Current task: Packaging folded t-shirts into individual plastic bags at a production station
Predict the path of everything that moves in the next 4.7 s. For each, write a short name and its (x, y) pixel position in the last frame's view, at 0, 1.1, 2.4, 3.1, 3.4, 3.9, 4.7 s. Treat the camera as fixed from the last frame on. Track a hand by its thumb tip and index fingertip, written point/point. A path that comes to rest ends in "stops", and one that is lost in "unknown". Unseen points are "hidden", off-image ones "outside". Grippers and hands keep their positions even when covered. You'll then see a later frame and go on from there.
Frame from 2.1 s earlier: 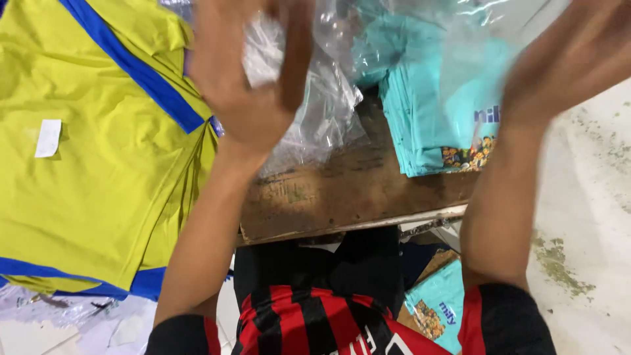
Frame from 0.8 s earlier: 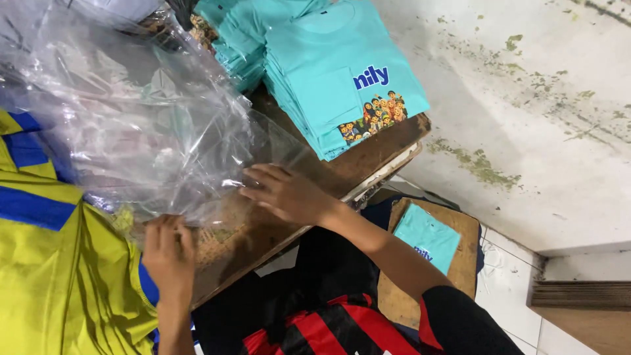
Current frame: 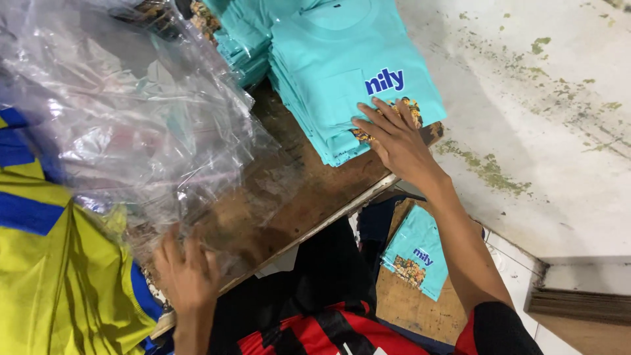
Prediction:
turquoise printed t-shirt: (357, 71) (335, 125) (258, 215) (258, 201) (269, 197) (295, 199) (279, 216)
clear plastic bag: (192, 187) (160, 206) (160, 206) (160, 206) (160, 206) (184, 199) (166, 178)
left hand: (206, 251)/(201, 226) (302, 157)/(293, 161) (226, 258)/(203, 235) (279, 243)/(256, 215) (247, 241)/(251, 224) (237, 233)/(233, 231) (193, 182)/(200, 182)
right hand: (371, 139)/(353, 120) (380, 149)/(383, 138) (293, 216)/(307, 188) (231, 214)/(271, 181) (264, 200)/(278, 182) (303, 205)/(294, 189) (295, 223)/(289, 213)

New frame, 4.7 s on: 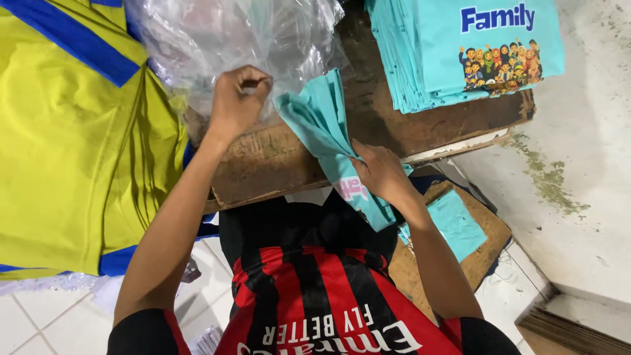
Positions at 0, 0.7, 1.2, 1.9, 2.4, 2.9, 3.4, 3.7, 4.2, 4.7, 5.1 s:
turquoise printed t-shirt: (335, 148) (340, 146) (321, 154) (310, 140) (327, 142) (335, 154) (376, 154) (329, 149) (308, 141) (299, 147) (285, 134)
clear plastic bag: (251, 64) (258, 61) (263, 59) (256, 48) (247, 60) (249, 60) (259, 59) (260, 50) (255, 40) (225, 61) (179, 71)
left hand: (268, 83)/(274, 85) (292, 87)/(298, 83) (302, 102)/(305, 102) (242, 91)/(240, 87) (252, 112)/(251, 137) (291, 118)/(278, 98) (289, 91)/(290, 94) (279, 71)/(285, 70) (290, 116)/(299, 102) (291, 134)/(302, 125) (231, 155)/(179, 127)
right hand: (352, 158)/(348, 147) (350, 159)/(345, 142) (339, 153)/(326, 141) (327, 145)/(318, 126) (348, 142)/(345, 126) (353, 156)/(347, 139) (390, 161)/(382, 142) (347, 155)/(335, 139) (331, 147)/(314, 122) (313, 141)/(301, 130) (300, 135)/(292, 105)

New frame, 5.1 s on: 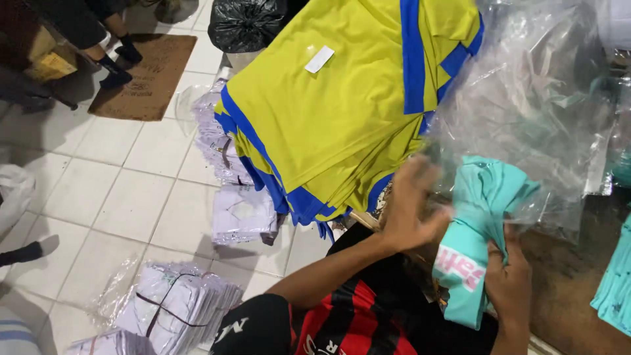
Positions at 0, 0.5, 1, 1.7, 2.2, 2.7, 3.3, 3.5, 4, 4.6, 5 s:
turquoise printed t-shirt: (478, 232) (487, 233) (479, 231) (498, 240) (509, 237) (497, 240) (488, 242) (494, 236) (487, 222) (490, 234) (495, 248)
clear plastic bag: (513, 153) (520, 157) (514, 161) (527, 168) (531, 172) (526, 170) (507, 179) (504, 189) (511, 184) (522, 205) (515, 210)
left hand: (453, 214)/(436, 170) (472, 214)/(462, 184) (458, 180)/(442, 149) (468, 209)/(475, 172) (501, 247)/(504, 249) (510, 172)/(475, 153) (500, 220)/(455, 196) (478, 258)/(457, 213) (517, 255)/(530, 253) (521, 290)/(531, 293) (464, 225)/(449, 204)
right hand: (494, 244)/(505, 219) (501, 242)/(515, 216) (498, 234)/(508, 210) (520, 251)/(529, 220) (521, 243)/(536, 211) (513, 249)/(528, 219) (504, 252)/(517, 223) (501, 250)/(519, 222) (489, 252)/(487, 255) (498, 256)/(511, 239) (507, 266)/(525, 244)

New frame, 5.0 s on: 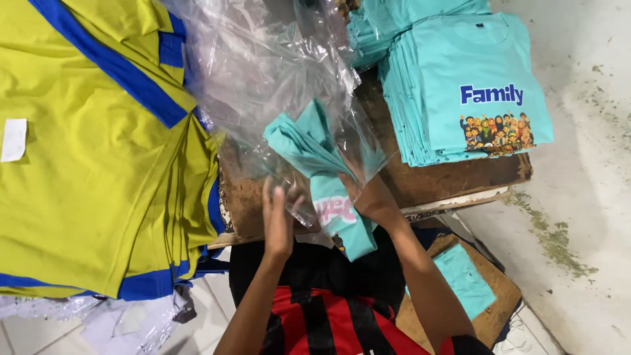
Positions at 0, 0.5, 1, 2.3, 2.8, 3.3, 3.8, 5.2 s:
turquoise printed t-shirt: (323, 176) (321, 180) (326, 177) (307, 179) (303, 178) (296, 182) (300, 183) (297, 195)
clear plastic bag: (306, 143) (305, 158) (306, 165) (302, 181) (306, 188) (298, 192) (300, 189) (300, 202)
left hand: (281, 185)/(267, 173) (328, 196)/(301, 181) (333, 203)/(309, 191) (308, 209)/(292, 205) (286, 191)/(266, 187) (267, 188)/(247, 193) (337, 244)/(326, 221) (297, 144)/(294, 128)
right hand: (340, 181)/(336, 157) (333, 180)/(331, 165) (354, 183)/(346, 172) (307, 176)/(314, 150) (331, 174)/(334, 146) (290, 223)/(282, 206) (294, 214)/(298, 187) (278, 206)/(269, 187)

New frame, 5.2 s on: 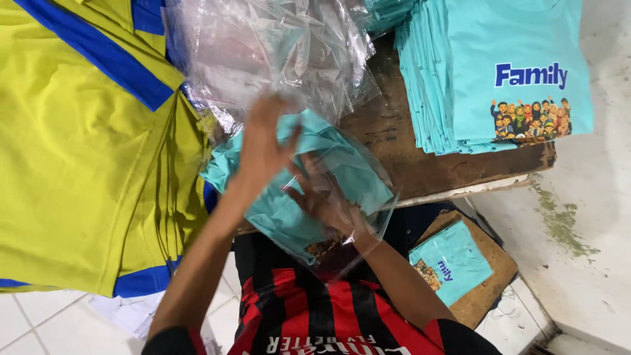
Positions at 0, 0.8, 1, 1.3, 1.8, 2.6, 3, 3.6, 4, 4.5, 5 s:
turquoise printed t-shirt: (301, 182) (296, 170) (295, 171) (295, 172) (296, 178) (296, 171) (299, 170) (300, 177) (302, 189) (398, 171) (308, 161)
clear plastic bag: (304, 189) (299, 176) (298, 178) (297, 179) (299, 184) (296, 172) (302, 175) (303, 182) (305, 196) (398, 175) (308, 164)
left hand: (302, 133)/(299, 114) (349, 221)/(347, 219) (348, 223)/(345, 221) (345, 224)/(342, 221) (281, 219)/(271, 204) (379, 231)/(373, 227) (340, 229)/(331, 203) (268, 254)/(252, 245) (272, 245)/(262, 232) (346, 249)/(360, 235) (303, 273)/(325, 280)
right hand: (280, 198)/(270, 176) (279, 149)/(288, 119) (257, 171)/(254, 147) (222, 187)/(209, 171) (339, 196)/(337, 169) (282, 118)/(299, 94) (316, 190)/(313, 165) (398, 194)/(401, 184) (365, 190)/(367, 173) (354, 95)/(339, 63) (365, 171)/(372, 157)

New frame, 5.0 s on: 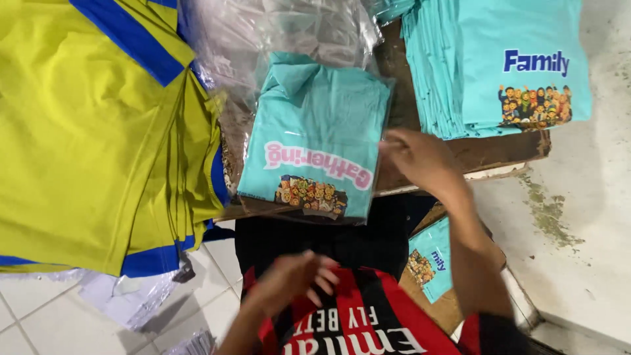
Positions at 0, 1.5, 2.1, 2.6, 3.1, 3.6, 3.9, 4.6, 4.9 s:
turquoise printed t-shirt: (317, 138) (328, 123) (323, 121) (323, 136) (327, 114) (331, 118) (376, 124) (360, 77) (337, 112)
clear plastic bag: (317, 141) (328, 128) (322, 124) (323, 144) (327, 121) (330, 125) (376, 130) (360, 83) (336, 119)
left hand: (311, 249)/(331, 256) (321, 192)/(320, 193) (310, 193)/(299, 182) (275, 158)/(268, 162) (277, 147)/(263, 142) (293, 163)/(266, 134) (293, 111)/(298, 105) (266, 120)/(274, 112) (284, 173)/(287, 163)
right hand: (377, 146)/(382, 134) (267, 100)/(264, 74) (308, 164)/(295, 142) (380, 147)/(394, 137) (386, 144)/(394, 130) (390, 162)/(400, 138) (472, 102)/(459, 90) (462, 111)/(457, 93) (408, 151)/(413, 133)

